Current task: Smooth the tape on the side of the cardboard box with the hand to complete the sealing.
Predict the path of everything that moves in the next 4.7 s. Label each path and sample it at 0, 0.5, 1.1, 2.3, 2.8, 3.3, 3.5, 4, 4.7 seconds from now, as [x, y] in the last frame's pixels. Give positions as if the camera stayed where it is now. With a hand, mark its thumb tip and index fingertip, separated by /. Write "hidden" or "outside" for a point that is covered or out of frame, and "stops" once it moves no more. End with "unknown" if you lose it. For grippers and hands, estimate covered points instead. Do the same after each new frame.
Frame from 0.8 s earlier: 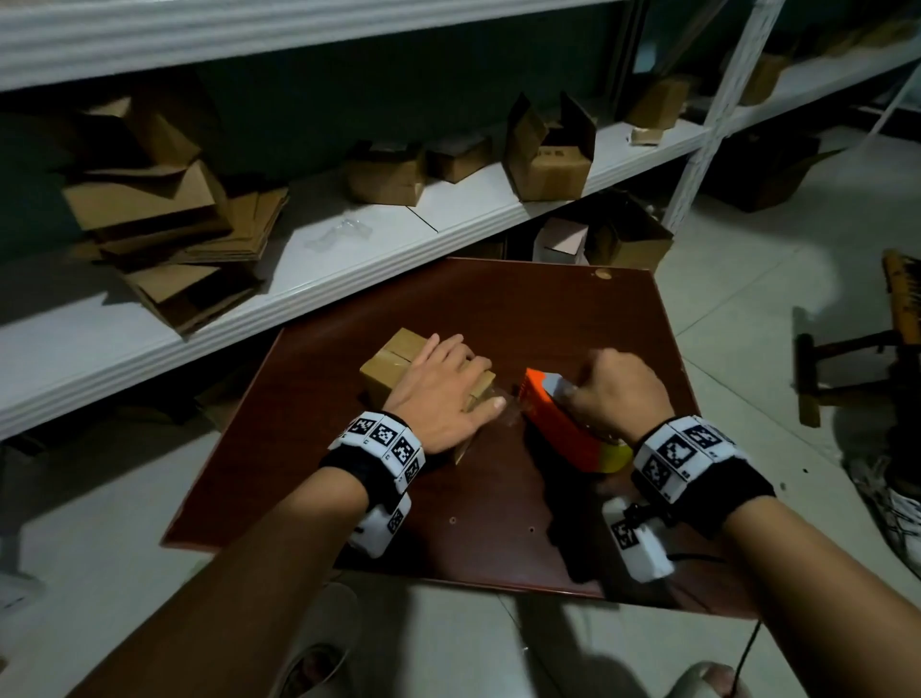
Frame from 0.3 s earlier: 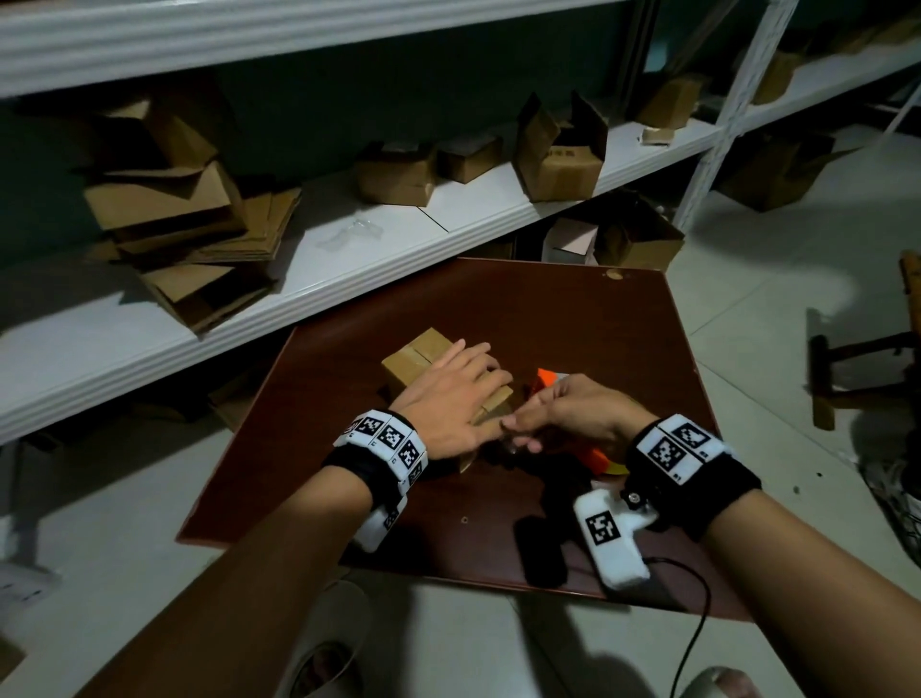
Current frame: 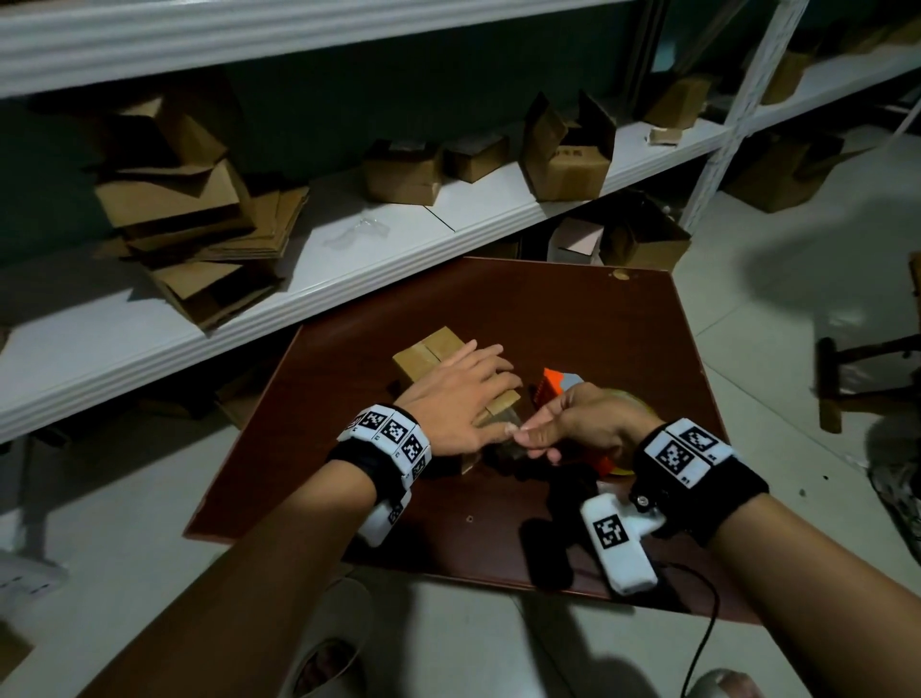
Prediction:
left hand: [517, 425]/[520, 375] [487, 446]/[474, 331] [488, 474]/[472, 331] [481, 461]/[474, 333] [466, 452]/[475, 332] [475, 462]/[474, 332] [474, 459]/[477, 332] [468, 477]/[486, 341] [466, 456]/[488, 347]
right hand: [518, 442]/[525, 444] [514, 455]/[525, 456] [504, 450]/[515, 454] [491, 437]/[521, 412] [489, 441]/[522, 414] [492, 433]/[520, 402] [510, 434]/[523, 402] [490, 465]/[507, 358] [478, 425]/[499, 357]

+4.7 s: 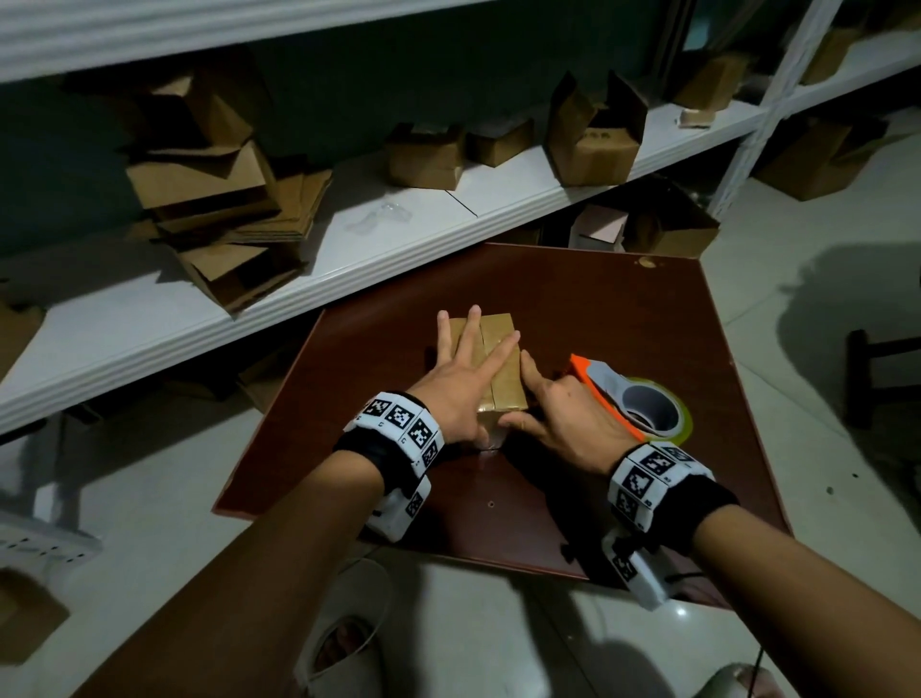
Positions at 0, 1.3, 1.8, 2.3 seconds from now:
left hand: [488, 443]/[512, 333] [497, 435]/[516, 326] [508, 419]/[515, 324] [538, 387]/[500, 321]
right hand: [501, 412]/[523, 344] [517, 430]/[529, 337] [513, 384]/[533, 331] [554, 368]/[536, 343]

